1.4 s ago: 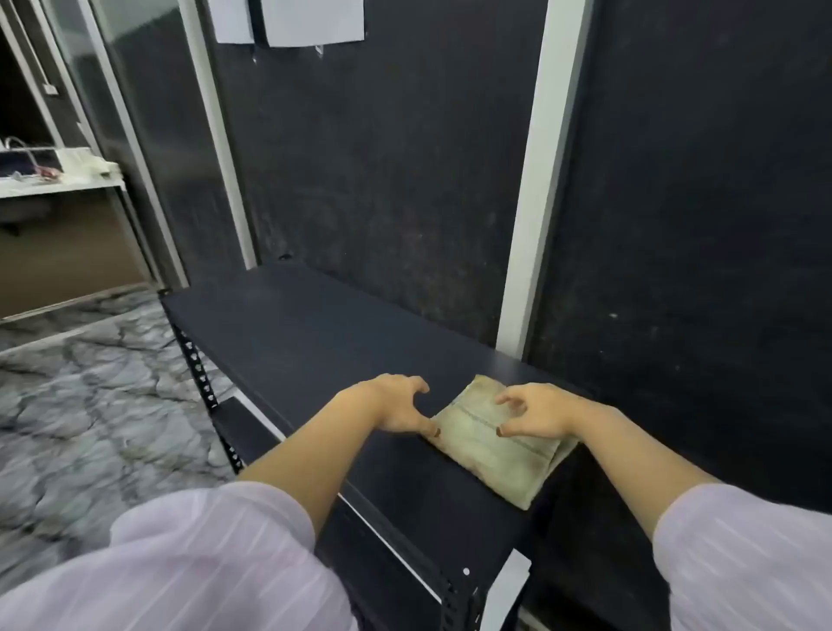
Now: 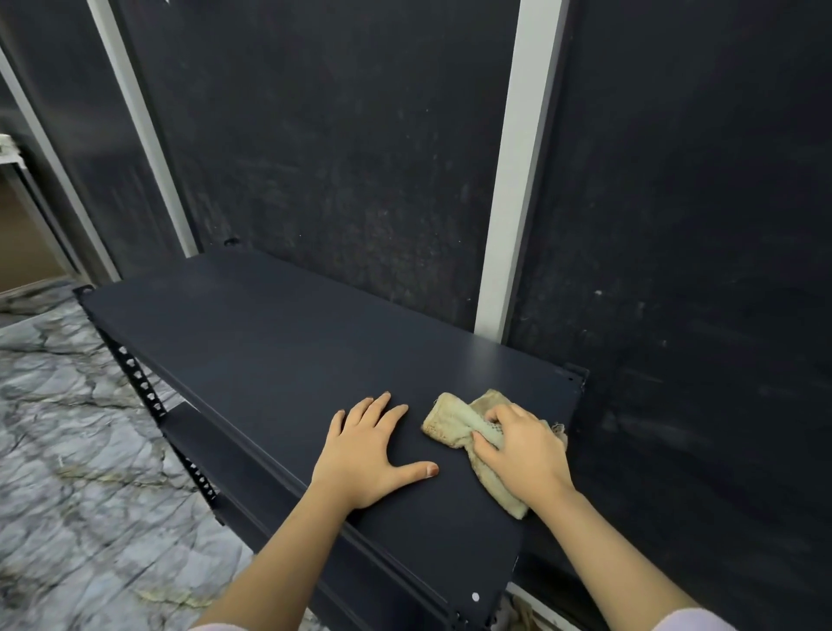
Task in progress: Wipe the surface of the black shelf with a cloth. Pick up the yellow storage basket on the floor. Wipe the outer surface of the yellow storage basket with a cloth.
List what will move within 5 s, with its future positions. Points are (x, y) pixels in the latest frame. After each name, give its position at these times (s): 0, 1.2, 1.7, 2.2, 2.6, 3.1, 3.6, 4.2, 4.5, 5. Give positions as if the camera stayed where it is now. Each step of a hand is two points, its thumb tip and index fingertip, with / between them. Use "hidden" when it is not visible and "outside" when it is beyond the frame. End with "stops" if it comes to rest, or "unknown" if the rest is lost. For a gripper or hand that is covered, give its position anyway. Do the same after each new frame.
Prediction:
small pale green cloth: (484, 442) (732, 520) (825, 624) outside outside outside outside outside outside outside
left hand: (438, 468)/(408, 397) (628, 486)/(609, 438) (734, 593)/(698, 516) outside/(731, 564) outside outside outside outside outside outside
right hand: (475, 423)/(483, 409) (732, 494)/(742, 496) (830, 597)/outside outside outside outside outside outside outside outside

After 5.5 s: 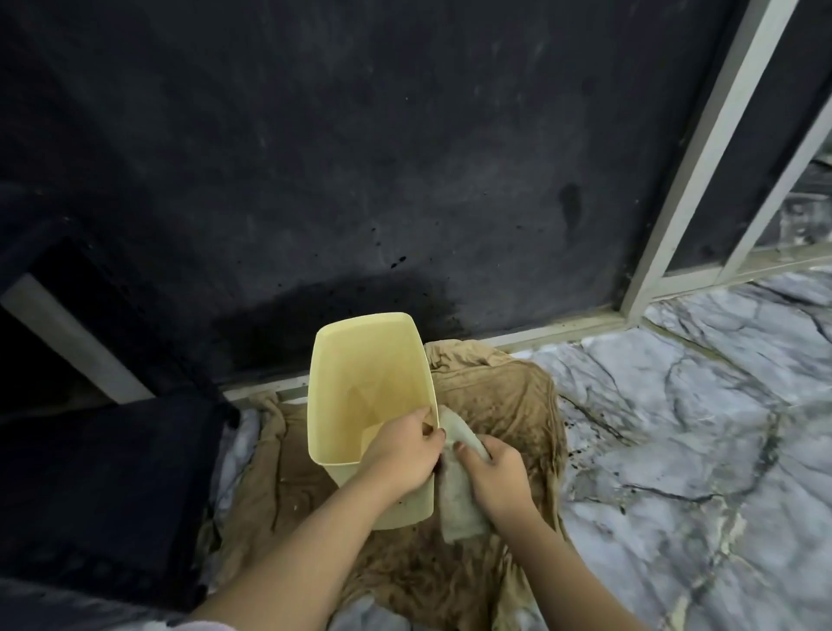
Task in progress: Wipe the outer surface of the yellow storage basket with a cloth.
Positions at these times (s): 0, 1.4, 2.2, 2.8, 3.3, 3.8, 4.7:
small pale green cloth: (458, 475) (383, 503) (393, 500) (393, 492) (446, 518) (402, 499) (451, 500)
yellow plastic storage basket: (373, 416) (332, 459) (331, 458) (328, 457) (336, 461) (326, 470) (344, 476)
left hand: (443, 425)/(436, 403) (291, 454)/(299, 457) (289, 457)/(297, 458) (283, 457)/(293, 454) (283, 458)/(297, 418) (280, 438)/(291, 442) (298, 453)/(306, 463)
right hand: (461, 444)/(462, 463) (383, 476)/(382, 467) (390, 478)/(391, 469) (393, 467)/(389, 467) (448, 495)/(445, 509) (402, 480)/(401, 471) (453, 476)/(450, 486)

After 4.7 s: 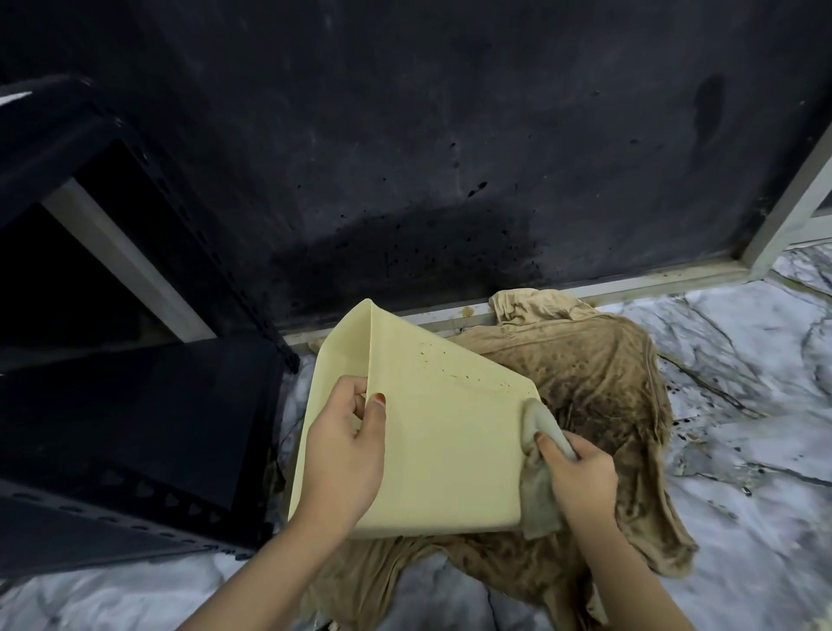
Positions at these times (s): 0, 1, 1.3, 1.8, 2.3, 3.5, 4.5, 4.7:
small pale green cloth: (539, 462) (533, 447) (547, 466) (523, 447) (457, 405) (451, 390) (559, 489) (564, 480)
yellow plastic storage basket: (413, 427) (428, 419) (426, 422) (418, 447) (428, 438) (427, 440) (434, 441) (438, 460)
left hand: (375, 392)/(385, 404) (401, 380)/(412, 388) (399, 381)/(412, 353) (388, 359)/(396, 340) (402, 366)/(405, 341) (389, 373)/(397, 345) (394, 373)/(409, 330) (407, 357)/(425, 346)
right hand: (542, 436)/(538, 446) (536, 422)/(537, 443) (554, 445)/(552, 467) (525, 446)/(526, 429) (452, 406)/(448, 394) (449, 394)/(449, 378) (574, 467)/(564, 481) (572, 467)/(567, 467)

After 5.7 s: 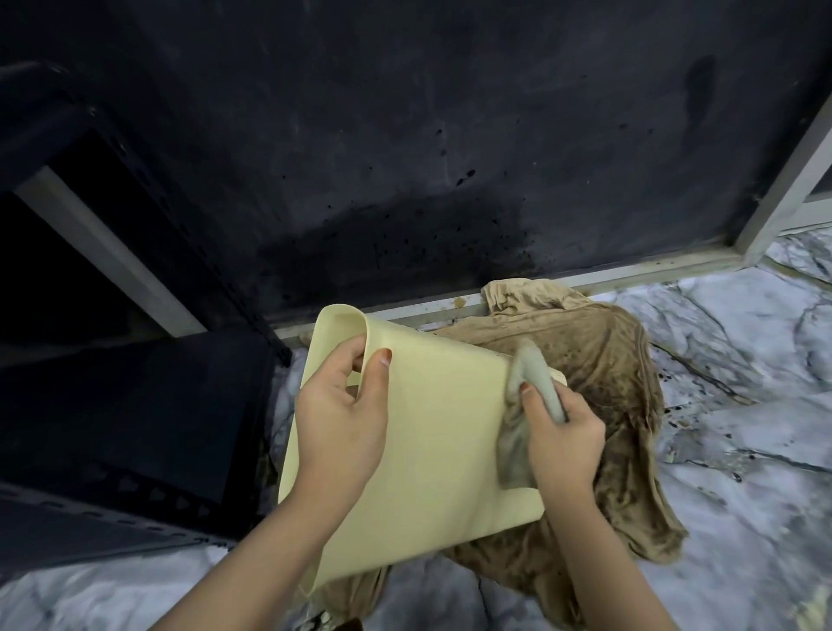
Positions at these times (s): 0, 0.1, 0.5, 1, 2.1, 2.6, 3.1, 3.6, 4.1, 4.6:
small pale green cloth: (523, 410) (538, 416) (517, 418) (466, 380) (590, 421) (549, 408) (451, 389) (538, 414) (510, 409) (455, 392)
yellow plastic storage basket: (416, 442) (416, 442) (411, 441) (417, 441) (433, 444) (411, 438) (406, 401) (400, 398) (402, 395) (395, 397)
left hand: (383, 348)/(401, 349) (378, 348)/(396, 350) (373, 346)/(390, 352) (389, 347)/(404, 353) (407, 371)/(414, 329) (378, 329)/(378, 355) (403, 346)/(409, 348) (386, 355)/(394, 351) (402, 349)/(406, 344) (398, 356)/(399, 344)
right hand: (530, 387)/(531, 376) (546, 396)/(545, 388) (524, 401)/(530, 389) (471, 355)/(470, 340) (591, 393)/(588, 406) (551, 399)/(546, 381) (455, 378)/(445, 359) (534, 388)/(533, 403) (509, 384)/(501, 385) (458, 363)/(455, 380)

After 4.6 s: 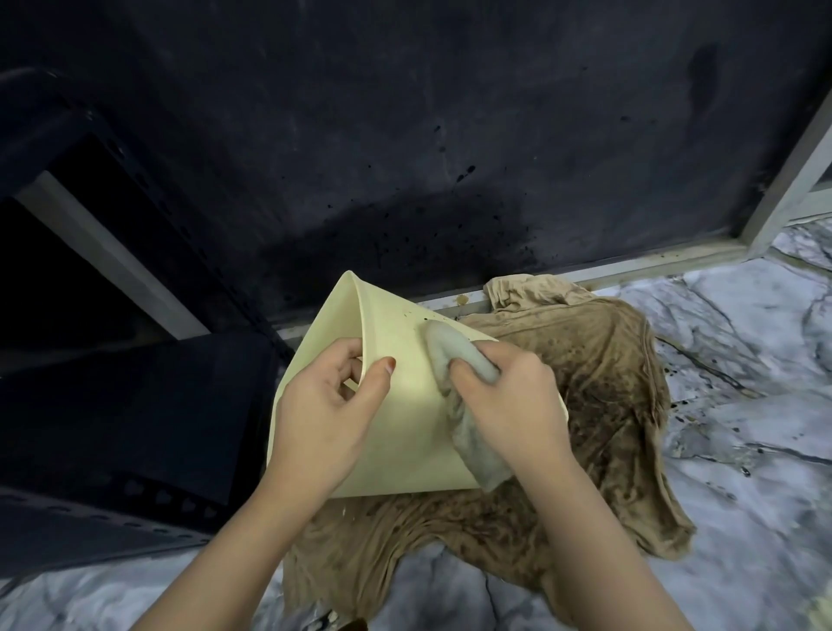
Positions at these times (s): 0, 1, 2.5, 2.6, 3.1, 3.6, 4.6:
small pale green cloth: (458, 390) (558, 429) (532, 415) (496, 404) (448, 395) (544, 417) (439, 384)
yellow plastic storage basket: (397, 397) (406, 412) (406, 401) (405, 402) (407, 396) (406, 402) (424, 410)
left hand: (399, 355)/(400, 343) (369, 345)/(378, 330) (358, 347)/(379, 340) (362, 346)/(383, 339) (362, 347)/(383, 345) (359, 353)/(374, 338) (386, 344)/(402, 339)
right hand: (461, 361)/(458, 378) (556, 410)/(554, 421) (533, 393)/(526, 389) (499, 382)/(491, 373) (451, 366)/(443, 353) (548, 395)/(536, 400) (440, 379)/(434, 366)

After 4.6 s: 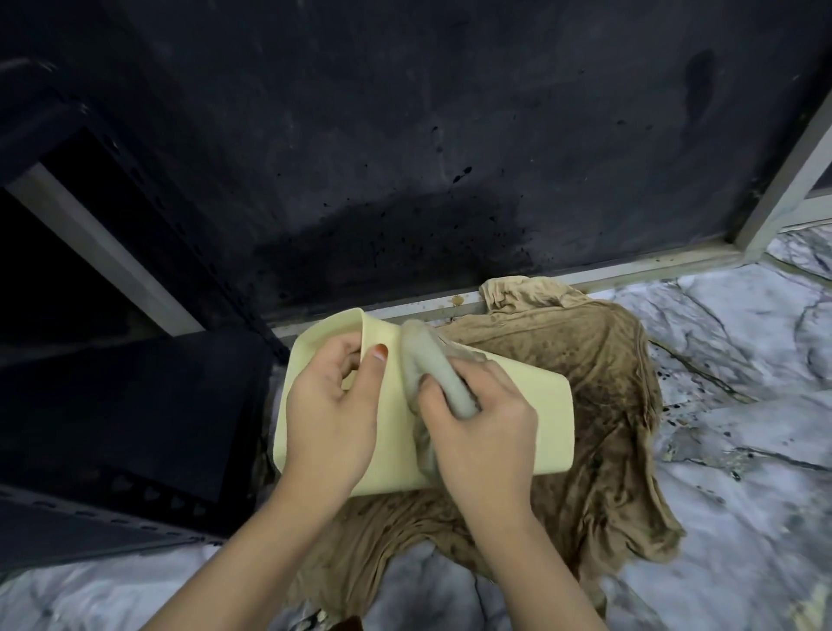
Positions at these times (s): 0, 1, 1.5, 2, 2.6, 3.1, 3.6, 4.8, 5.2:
small pale green cloth: (429, 384) (448, 384) (452, 400) (534, 433) (515, 427) (442, 402) (544, 459) (520, 452) (515, 466)
yellow plastic storage basket: (413, 410) (410, 404) (408, 403) (406, 414) (394, 399) (402, 402) (402, 401) (392, 409) (394, 413)
left hand: (377, 343)/(392, 338) (339, 342)/(359, 336) (345, 346)/(364, 337) (329, 362)/(352, 357) (368, 341)/(371, 342) (392, 360)/(408, 373) (388, 366)/(406, 356) (355, 385)/(372, 358) (355, 371)/(377, 364)
right hand: (430, 379)/(424, 366) (446, 382)/(445, 367) (456, 377)/(452, 365) (548, 418)/(549, 401) (525, 411)/(524, 394) (445, 382)/(432, 387) (549, 436)/(545, 451) (523, 431)/(516, 443) (518, 446)/(510, 448)

